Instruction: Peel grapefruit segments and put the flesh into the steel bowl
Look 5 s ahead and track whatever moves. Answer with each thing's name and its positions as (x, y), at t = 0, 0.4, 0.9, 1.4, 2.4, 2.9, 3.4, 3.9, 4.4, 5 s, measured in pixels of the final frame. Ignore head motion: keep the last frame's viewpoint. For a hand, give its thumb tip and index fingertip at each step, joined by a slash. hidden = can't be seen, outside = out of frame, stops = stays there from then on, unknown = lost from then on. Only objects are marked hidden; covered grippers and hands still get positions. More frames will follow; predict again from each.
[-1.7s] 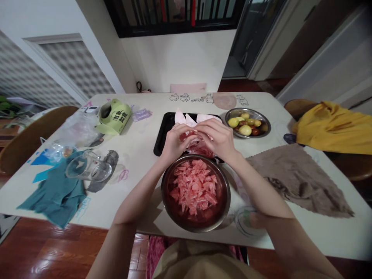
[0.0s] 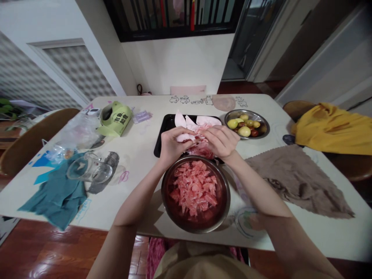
pink grapefruit segment with white membrane: (192, 136) (196, 137) (195, 139) (187, 137) (196, 136) (194, 131) (193, 131) (198, 136) (200, 135) (191, 134)
left hand: (197, 140)/(195, 137) (198, 145)/(196, 145) (202, 151)/(193, 148) (198, 143)/(190, 137) (203, 149)/(201, 140) (195, 134)/(192, 128) (188, 125)/(191, 125) (189, 126)/(199, 129) (193, 129)/(197, 127) (177, 117)/(185, 120)
right hand: (203, 138)/(197, 134) (202, 140)/(196, 136) (203, 140)/(200, 133) (195, 140)/(186, 134) (210, 124)/(204, 119) (204, 128)/(197, 123) (197, 133)/(196, 130) (200, 130)/(199, 134) (200, 130)/(198, 131) (203, 133)/(201, 134)

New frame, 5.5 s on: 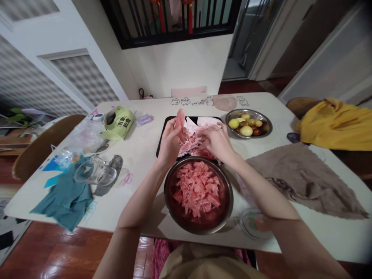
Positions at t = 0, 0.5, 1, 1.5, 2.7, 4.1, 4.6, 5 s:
pink grapefruit segment with white membrane: (188, 134) (188, 132) (194, 132) (197, 138) (196, 135) (201, 135) (198, 135) (194, 136)
left hand: (183, 126)/(181, 123) (187, 128)/(181, 124) (196, 137)/(186, 125) (189, 137)/(198, 130) (195, 134)/(191, 130) (193, 137)/(195, 133) (192, 135)/(192, 131) (197, 142)/(194, 133)
right hand: (203, 138)/(197, 139) (188, 139)/(193, 141) (203, 127)/(200, 130) (202, 134)/(199, 136) (200, 130)/(195, 125) (204, 130)/(204, 134) (199, 134)/(198, 130) (200, 136)/(196, 135)

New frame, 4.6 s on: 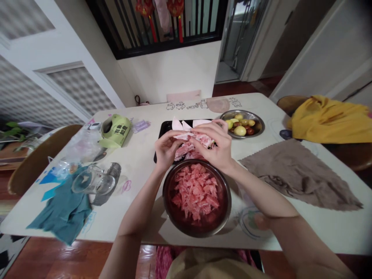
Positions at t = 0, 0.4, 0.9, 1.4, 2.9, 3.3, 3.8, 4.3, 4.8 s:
left hand: (186, 139)/(185, 135) (191, 145)/(188, 137) (189, 145)/(190, 142) (187, 137)/(181, 132) (188, 143)/(185, 138) (185, 139)/(179, 134) (187, 137)/(180, 132) (191, 140)/(180, 134) (187, 140)/(185, 128)
right hand: (192, 137)/(191, 134) (193, 139)/(189, 138) (208, 121)/(206, 122) (196, 128)/(193, 128) (196, 137)/(195, 138) (205, 120)/(205, 124) (199, 127)/(199, 133) (191, 138)/(187, 136) (194, 138)/(191, 138)

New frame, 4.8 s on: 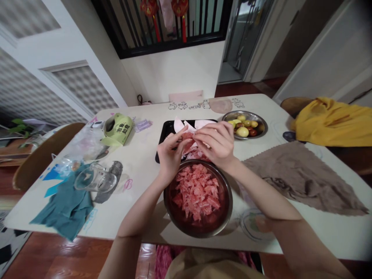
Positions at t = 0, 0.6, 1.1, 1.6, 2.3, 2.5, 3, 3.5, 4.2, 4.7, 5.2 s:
pink grapefruit segment with white membrane: (189, 139) (192, 139) (190, 140) (194, 138) (197, 142) (196, 141) (195, 141) (194, 138) (192, 138) (191, 133) (190, 134)
left hand: (189, 140)/(187, 128) (190, 142)/(195, 129) (192, 142)/(192, 135) (189, 138)/(190, 135) (191, 141)/(195, 136) (189, 139)/(192, 135) (191, 141)/(195, 137) (189, 138)/(192, 134) (187, 136)/(186, 130) (186, 134)/(181, 125) (188, 135)/(184, 122)
right hand: (196, 139)/(194, 138) (195, 143)/(193, 143) (193, 142)/(192, 142) (195, 138)/(197, 133) (199, 136)/(198, 139) (196, 137)/(196, 137) (199, 137)/(197, 139) (204, 127)/(202, 130) (191, 139)/(188, 131) (196, 134)/(195, 131) (193, 136)/(192, 135)

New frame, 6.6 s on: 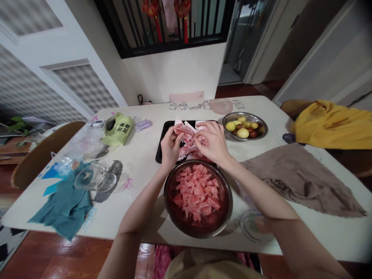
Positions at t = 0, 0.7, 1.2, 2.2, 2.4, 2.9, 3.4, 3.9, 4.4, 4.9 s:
pink grapefruit segment with white membrane: (189, 134) (192, 138) (193, 140) (190, 135) (188, 134) (187, 135) (187, 134) (195, 139) (191, 136) (189, 137)
left hand: (184, 133)/(182, 126) (192, 138)/(190, 131) (189, 143)/(197, 140) (187, 134)/(183, 132) (185, 133)/(179, 131) (184, 132)/(180, 130) (183, 132)/(179, 130) (191, 137)/(187, 135) (185, 134)/(180, 131) (186, 133)/(181, 131)
right hand: (194, 137)/(195, 140) (197, 135)/(196, 137) (197, 139)/(194, 141) (197, 136)/(194, 134) (195, 140)/(189, 137) (193, 141)/(188, 137) (192, 141)/(188, 140) (197, 138)/(197, 140) (198, 140)/(193, 139) (200, 134)/(194, 133)

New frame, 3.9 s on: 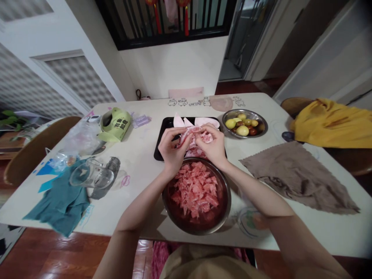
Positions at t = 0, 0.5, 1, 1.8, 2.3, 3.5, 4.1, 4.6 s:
pink grapefruit segment with white membrane: (194, 136) (190, 132) (188, 134) (186, 135) (186, 138) (186, 133) (187, 132) (191, 132)
left hand: (191, 134)/(186, 132) (184, 130)/(179, 128) (185, 130)/(181, 127) (192, 137)/(185, 128) (197, 143)/(190, 132) (194, 144)/(182, 131) (187, 131)/(185, 129) (184, 132)/(189, 133)
right hand: (196, 135)/(197, 137) (197, 137)/(192, 136) (200, 131)/(193, 130) (196, 134)/(192, 132) (195, 134)/(192, 138) (197, 137)/(192, 140) (194, 141)/(190, 143) (191, 146)/(189, 149)

